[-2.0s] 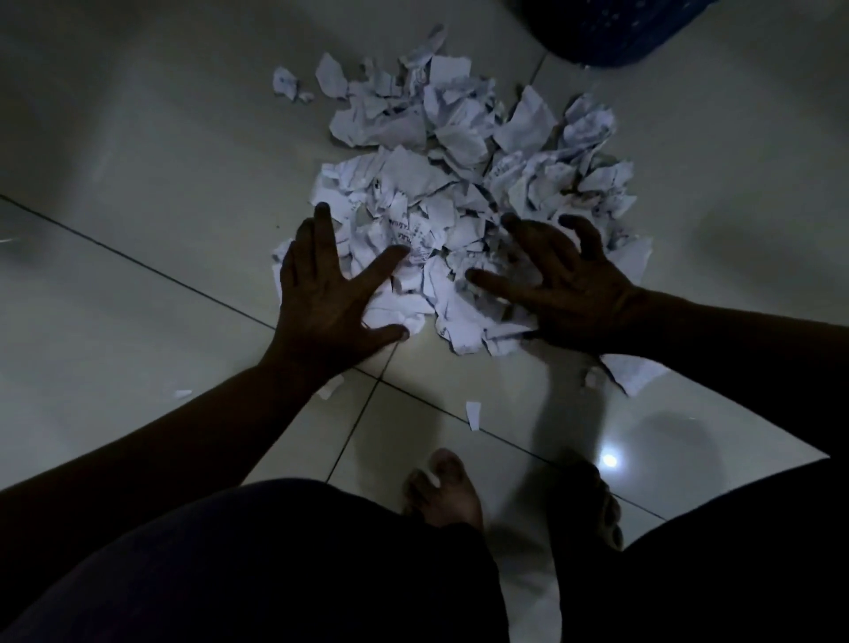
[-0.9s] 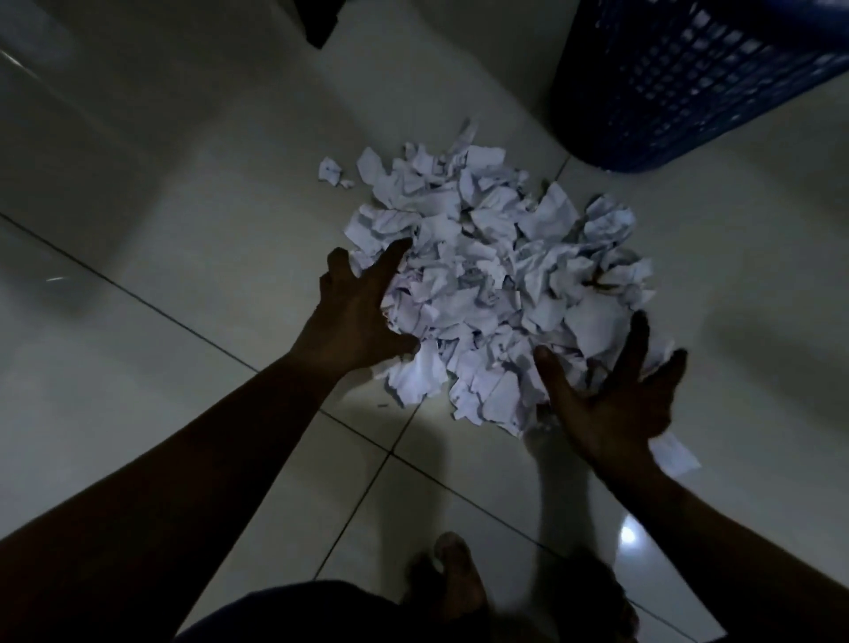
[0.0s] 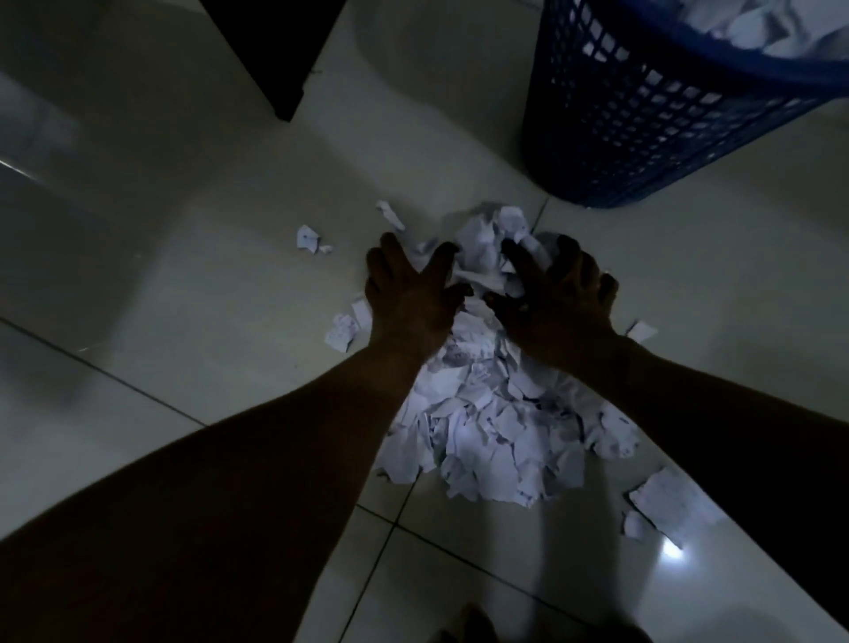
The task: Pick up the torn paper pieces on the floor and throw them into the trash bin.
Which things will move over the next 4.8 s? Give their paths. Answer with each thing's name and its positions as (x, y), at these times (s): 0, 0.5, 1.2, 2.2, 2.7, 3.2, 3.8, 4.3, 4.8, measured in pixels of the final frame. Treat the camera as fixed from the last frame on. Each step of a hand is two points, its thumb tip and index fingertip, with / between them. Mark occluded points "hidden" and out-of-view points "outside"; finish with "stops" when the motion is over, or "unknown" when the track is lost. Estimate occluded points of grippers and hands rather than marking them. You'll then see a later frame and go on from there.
pile of torn white paper: (491, 384) (496, 407) (513, 403) (513, 403) (513, 403) (513, 403) (513, 403) (513, 403) (506, 392)
handful of torn white paper: hidden (462, 288) (445, 249) outside outside hidden hidden hidden hidden
handful of torn white paper: hidden (524, 324) (599, 172) outside hidden hidden hidden hidden hidden
left hand: (460, 283)/(447, 237) (437, 294)/(443, 268) (441, 191)/(428, 219) outside outside outside (568, 46)/(549, 65) (463, 316)/(434, 258) (495, 378)/(447, 274)
right hand: (486, 293)/(513, 237) (514, 292)/(511, 259) (624, 35)/(663, 110) outside outside (669, 44)/outside outside (503, 291)/(503, 260) (526, 403)/(550, 280)

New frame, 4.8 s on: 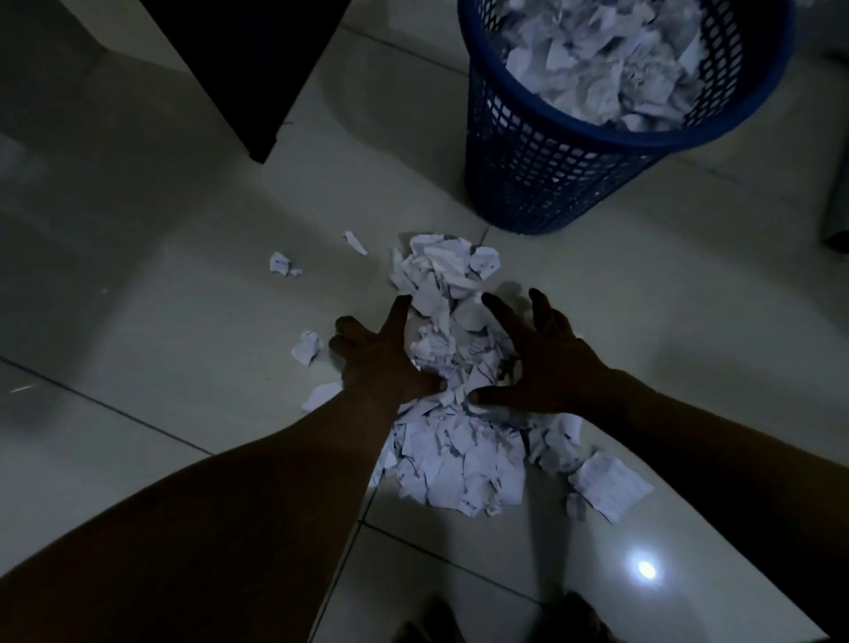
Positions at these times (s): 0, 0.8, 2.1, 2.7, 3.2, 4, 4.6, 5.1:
pile of torn white paper: (458, 391) (451, 402) (482, 430) stops
handful of torn white paper: hidden (402, 336) (390, 230) (413, 105) outside outside hidden hidden
handful of torn white paper: hidden hidden (458, 213) outside (614, 5) (657, 50) hidden hidden
left hand: (449, 380)/(405, 291) (390, 350)/(383, 336) (398, 221)/(393, 211) (421, 98)/(422, 76) outside outside outside (464, 89)/(470, 86)
right hand: (474, 398)/(490, 294) (433, 383)/(443, 290) (460, 172)/(485, 204) outside outside outside (529, 106)/(539, 20) (526, 45)/outside

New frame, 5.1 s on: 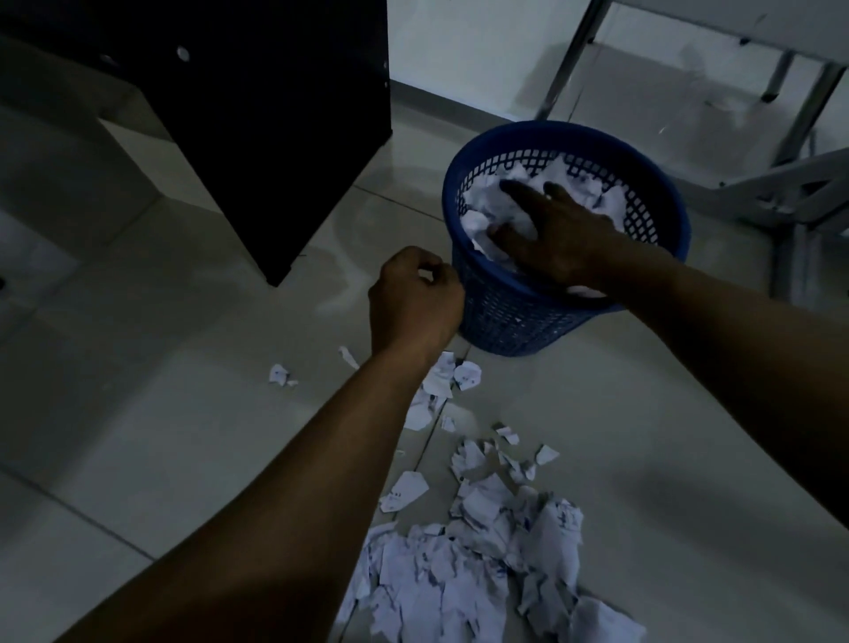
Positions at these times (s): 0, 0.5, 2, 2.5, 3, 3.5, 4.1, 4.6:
pile of torn white paper: (471, 557) (471, 557) (413, 487) (405, 481) (409, 490) (415, 484) (413, 497) (412, 502)
left hand: (439, 258)/(445, 254) (449, 338)/(446, 350) (344, 463)/(311, 444) (320, 409)/(291, 389) (357, 413)/(351, 407) (390, 412)/(387, 381) (381, 485)/(370, 445) (343, 448)/(323, 417)

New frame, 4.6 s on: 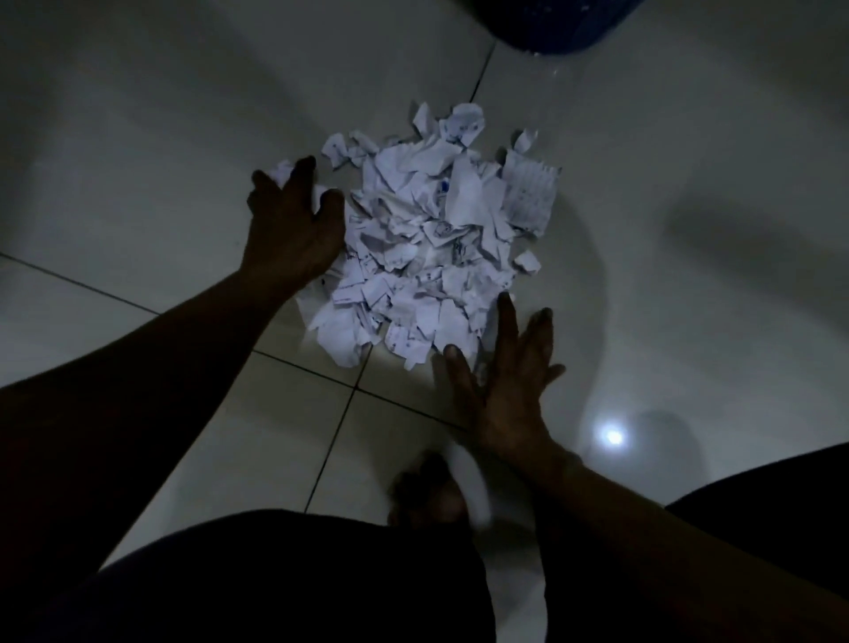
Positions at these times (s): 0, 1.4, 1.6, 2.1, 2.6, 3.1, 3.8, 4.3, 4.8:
pile of torn white paper: (424, 239) (422, 232) (427, 219) (428, 205) (448, 257) (450, 244) stops
handful of torn white paper: hidden hidden hidden hidden (423, 191) (417, 145) outside outside outside
handful of torn white paper: hidden hidden hidden hidden (475, 188) (496, 161) outside outside outside
left hand: (333, 186)/(302, 152) (367, 352)/(382, 232) (390, 310)/(382, 196) (422, 274)/(406, 125) (423, 220)/(420, 175) (427, 158)/(403, 135) outside outside outside
right hand: (448, 349)/(506, 289) (447, 334)/(465, 219) (457, 288)/(476, 176) (439, 256)/(437, 130) (474, 226)/(456, 167) (492, 149)/(496, 130) outside unknown

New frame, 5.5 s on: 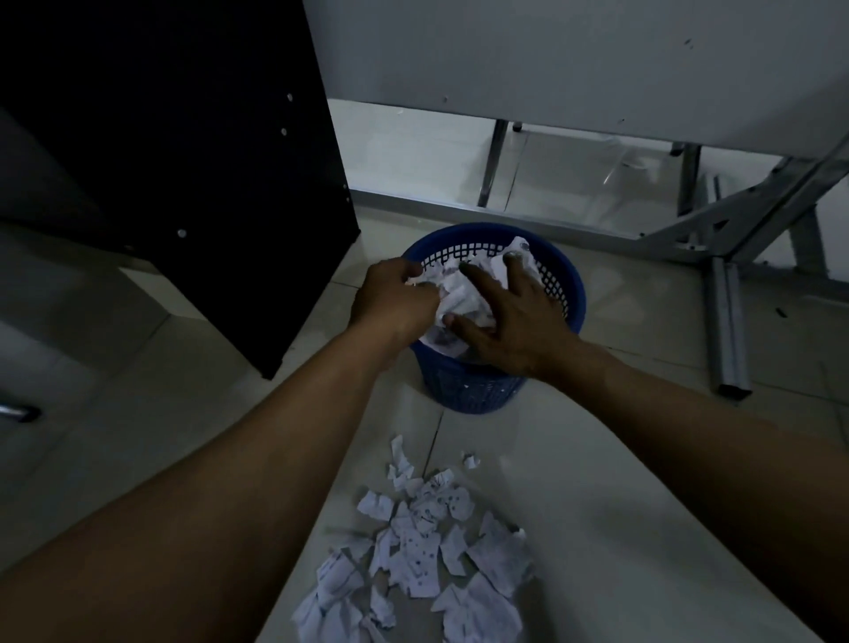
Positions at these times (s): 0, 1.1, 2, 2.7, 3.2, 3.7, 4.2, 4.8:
pile of torn white paper: (424, 557) (424, 557) (424, 557) (419, 524) (402, 535) (400, 542) (406, 541) (413, 516)
left hand: (428, 285)/(425, 263) (379, 383)/(380, 369) (363, 523)/(357, 500) (336, 585)/(310, 552) (328, 590)/(308, 553) (356, 574)/(335, 541) (392, 586)/(350, 491) (424, 560)/(401, 478)
right hand: (450, 314)/(465, 260) (389, 384)/(395, 364) (477, 630)/(439, 496) outside/(348, 597) (408, 559)/(420, 495) (398, 617)/(423, 500) (407, 613)/(435, 494) (438, 545)/(435, 509)

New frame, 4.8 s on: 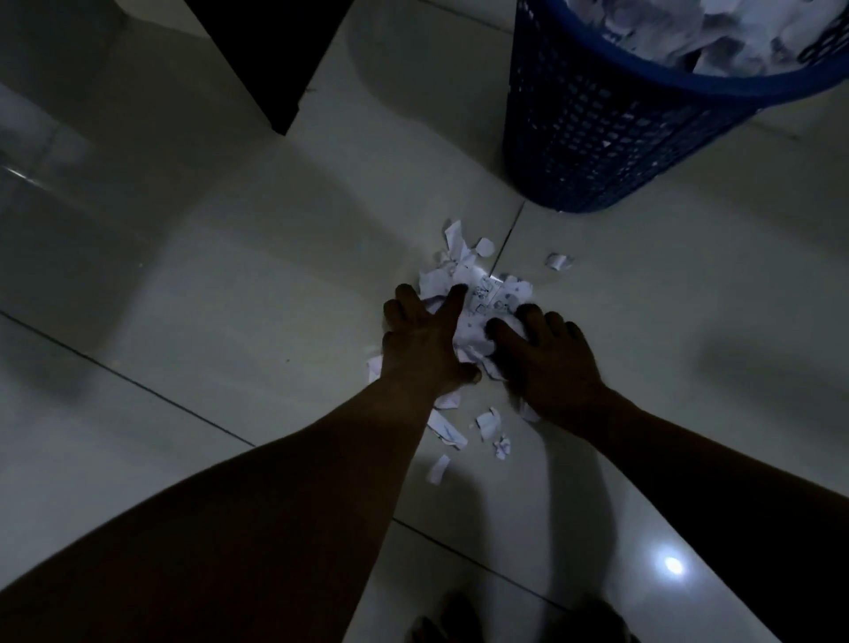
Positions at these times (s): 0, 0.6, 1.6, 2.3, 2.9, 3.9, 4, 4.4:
pile of torn white paper: (475, 325) (462, 359) stops
handful of torn white paper: hidden (456, 324) (470, 94) outside outside outside stops
handful of torn white paper: hidden (536, 332) outside outside outside outside stops
left hand: (480, 372)/(459, 280) (459, 315)/(453, 315) (464, 31)/(449, 51) outside outside (486, 111)/(480, 107) (464, 179)/(457, 168) (402, 339)/(401, 286)
right hand: (498, 359)/(497, 321) (533, 299)/(527, 301) outside outside outside (564, 141)/(573, 132) (529, 228)/(530, 212) (525, 300)/(536, 255)

